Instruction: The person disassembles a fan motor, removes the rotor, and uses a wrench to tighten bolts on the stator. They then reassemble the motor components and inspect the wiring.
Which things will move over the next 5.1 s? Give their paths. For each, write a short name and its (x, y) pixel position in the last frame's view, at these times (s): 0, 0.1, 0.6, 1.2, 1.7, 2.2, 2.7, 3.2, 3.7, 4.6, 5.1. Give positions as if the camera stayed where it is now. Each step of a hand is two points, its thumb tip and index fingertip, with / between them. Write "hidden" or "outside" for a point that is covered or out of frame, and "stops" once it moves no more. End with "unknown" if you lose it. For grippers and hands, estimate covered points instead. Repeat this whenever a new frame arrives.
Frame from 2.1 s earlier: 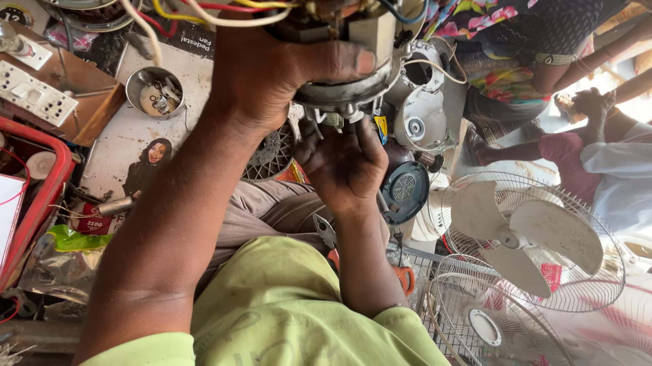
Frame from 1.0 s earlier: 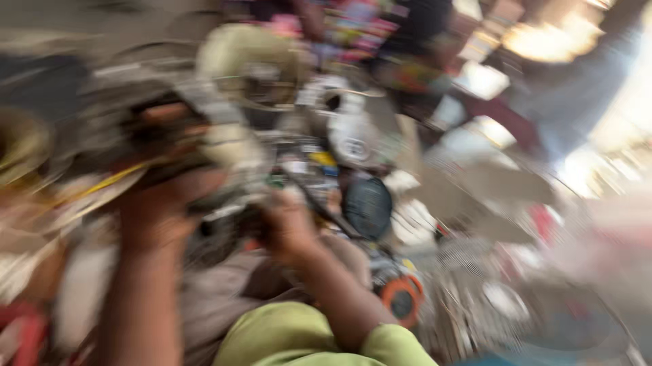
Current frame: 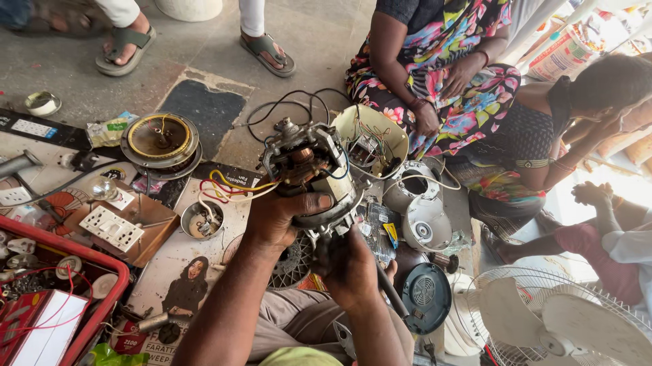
left hand: (322, 205)/(310, 155) (320, 206)/(309, 157) (312, 203)/(303, 161) (312, 204)/(302, 158) (318, 211)/(309, 161) (321, 211)/(306, 164) (322, 208)/(310, 165) (311, 199)/(304, 166) (318, 200)/(306, 166) (311, 196)/(307, 172) (319, 208)/(301, 156)
right hand: (357, 229)/(338, 235) (347, 227)/(335, 239) (354, 232)/(349, 228) (337, 238)/(349, 227) (351, 235)/(343, 253) (344, 238)/(338, 243) (349, 228)/(327, 241) (345, 240)/(349, 232) (333, 238)/(339, 230) (340, 239)/(340, 233) (354, 231)/(346, 243)

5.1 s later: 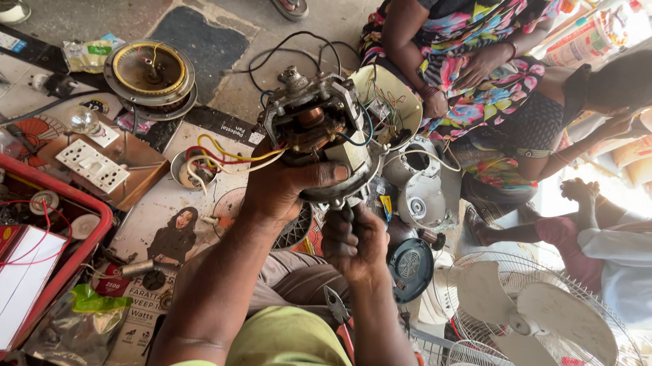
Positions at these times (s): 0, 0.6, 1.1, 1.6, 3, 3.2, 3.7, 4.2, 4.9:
electric motor with coloured wires: (321, 137) (310, 138) (302, 142) (285, 177) (275, 234) (275, 234) (286, 230) (289, 225) (292, 212)
left hand: (334, 177)/(319, 117) (328, 174)/(310, 120) (317, 172)/(308, 133) (276, 172)/(285, 160) (185, 280)/(181, 229) (200, 248)/(195, 206) (286, 228)/(302, 208) (302, 233)/(296, 212) (199, 204)/(192, 210)
right hand: (359, 202)/(350, 214) (338, 209)/(349, 201) (339, 203)/(335, 203) (358, 218)/(359, 214) (326, 244)/(328, 245) (325, 246)/(327, 247) (318, 242)/(325, 244) (357, 216)/(365, 211) (360, 222)/(360, 218)

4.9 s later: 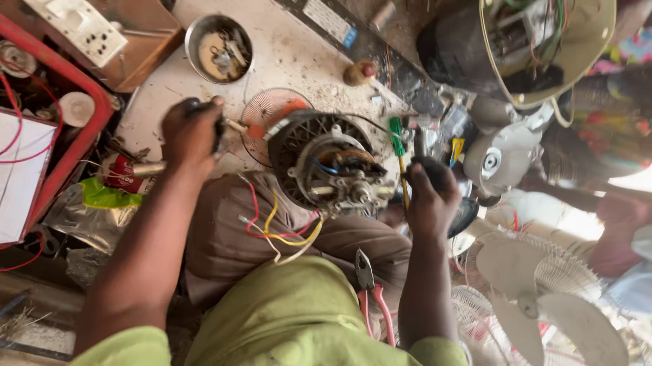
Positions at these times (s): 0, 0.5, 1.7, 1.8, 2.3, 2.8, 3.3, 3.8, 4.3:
small steel bowl of parts: (219, 49) (225, 70) (206, 91) stops
yellow-handled screwdriver: hidden hidden hidden hidden hidden hidden (479, 172) (440, 194) (426, 191)
left hand: (221, 95)/(212, 100) (223, 89)/(226, 87) (233, 131)/(220, 91) (228, 124)/(216, 91) (228, 137)/(209, 123) (334, 220)/(336, 193) (357, 196)/(368, 176) (363, 179)/(368, 161) (366, 181)/(371, 162)
right hand: (416, 171)/(418, 163) (421, 206)/(420, 197) (411, 186)/(408, 182) (402, 174)/(401, 171) (362, 152)/(364, 151) (360, 147)/(357, 138) (471, 168)/(506, 146) (431, 202)/(503, 188) (426, 196)/(472, 193)

